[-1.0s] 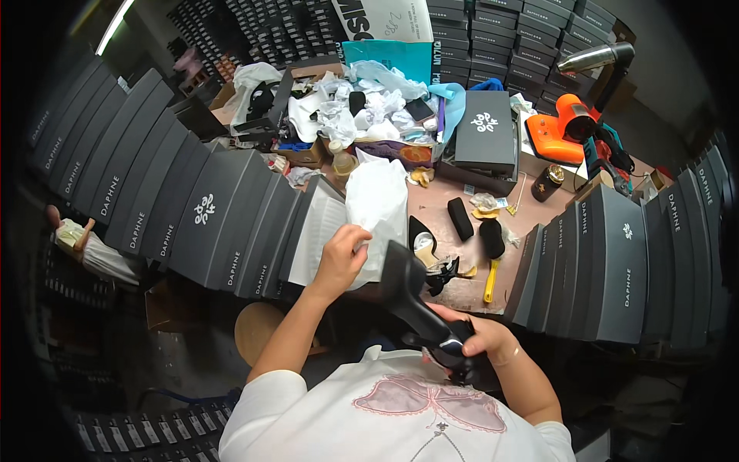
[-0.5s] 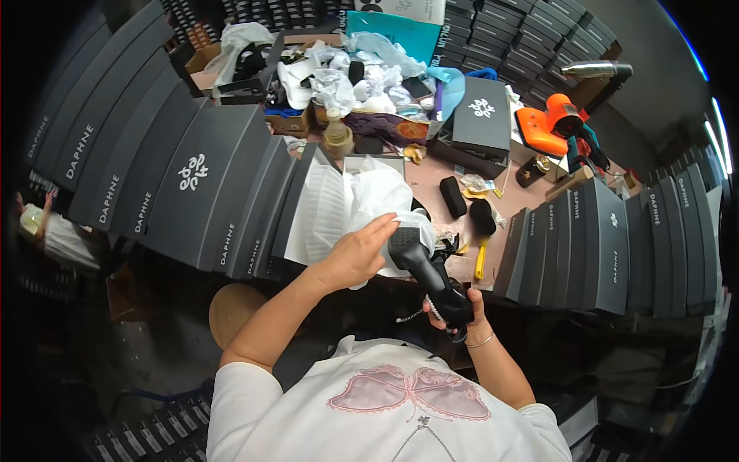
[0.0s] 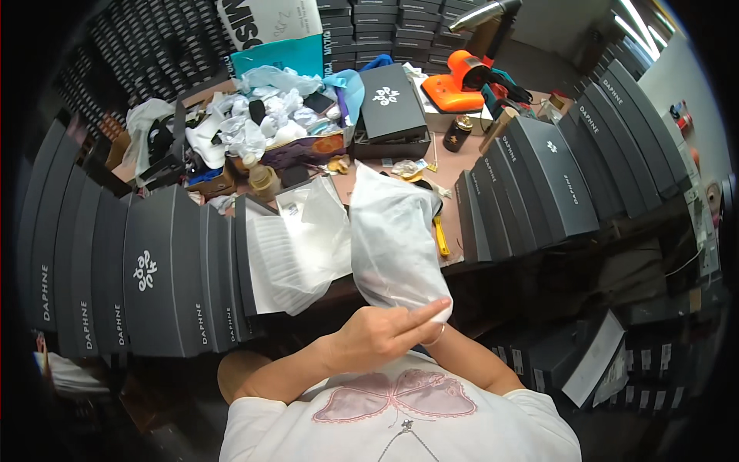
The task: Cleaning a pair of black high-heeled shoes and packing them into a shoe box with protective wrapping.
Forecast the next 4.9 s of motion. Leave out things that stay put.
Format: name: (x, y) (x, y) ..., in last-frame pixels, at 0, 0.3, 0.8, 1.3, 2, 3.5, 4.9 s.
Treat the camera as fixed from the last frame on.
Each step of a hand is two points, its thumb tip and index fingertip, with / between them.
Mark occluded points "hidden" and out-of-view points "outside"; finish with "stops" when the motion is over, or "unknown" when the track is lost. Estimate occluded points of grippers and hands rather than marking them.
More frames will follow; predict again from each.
black high-heeled shoe: (398, 240) (443, 213) (433, 197) stops
black high-heeled shoe: (374, 235) (374, 235) (374, 235) (374, 235) (374, 235) (385, 231) (428, 220)
white translucent shoe bag: (396, 240) (443, 214) (431, 190) stops
white translucent shoe bag: (321, 225) (321, 225) (321, 225) (318, 221) (312, 162) (334, 179) (435, 244)
left hand: (407, 331)/(431, 315) (435, 308)/(449, 290) (314, 245)/(318, 241) (339, 279)/(328, 255) (300, 182)/(299, 177) (315, 211)/(316, 186) (413, 308)/(398, 274)
right hand: (404, 261)/(392, 248) (442, 223)/(440, 215) (451, 256)/(449, 252) (317, 207)/(312, 205) (318, 176)/(313, 179) (409, 225)/(393, 230) (424, 273)/(412, 259)

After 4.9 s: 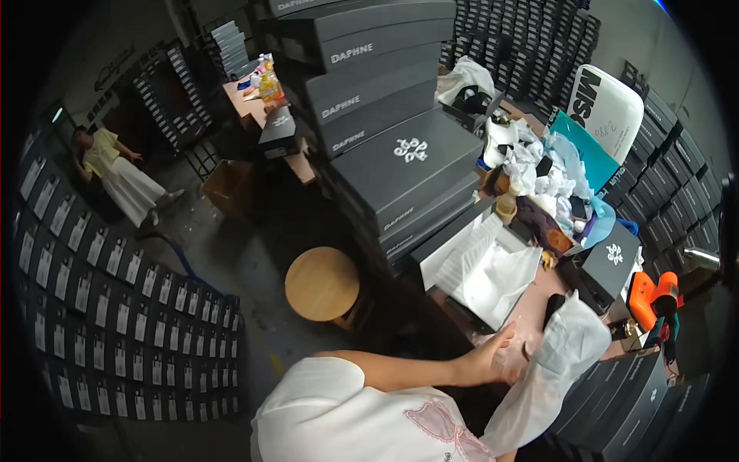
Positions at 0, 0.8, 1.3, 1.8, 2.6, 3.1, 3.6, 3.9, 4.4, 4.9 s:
black high-heeled shoe: (566, 350) (550, 409) (548, 340) (560, 326) (501, 277) (490, 283) (492, 281) (483, 279) hidden hidden
white translucent shoe bag: (554, 367) (542, 412) (544, 344) (557, 330) (501, 278) (489, 286) (492, 284) (482, 282) hidden hidden
white ribbed foam wrapping sheet: (485, 268) (485, 268) (478, 280) (472, 274) (485, 272) (509, 281) (504, 246) (516, 249) (523, 291) (527, 291)
left hand: (510, 380)/(522, 355) (494, 339)/(490, 312) (499, 297)/(491, 285) (493, 278)/(488, 269) (478, 336)/(477, 343) (469, 273)/(466, 275) (468, 209)/(469, 217) (485, 223)/(484, 232) (491, 295)/(500, 281) (507, 296)/(520, 287)
right hand: (527, 375)/(528, 361) (530, 412)/(537, 399) (524, 353)/(534, 346) (541, 337)/(540, 332) (501, 271)/(492, 271) (476, 294)/(487, 292) (482, 290)/(486, 289) (468, 297)/(478, 295) (535, 306)/(545, 306) (555, 384)/(583, 366)

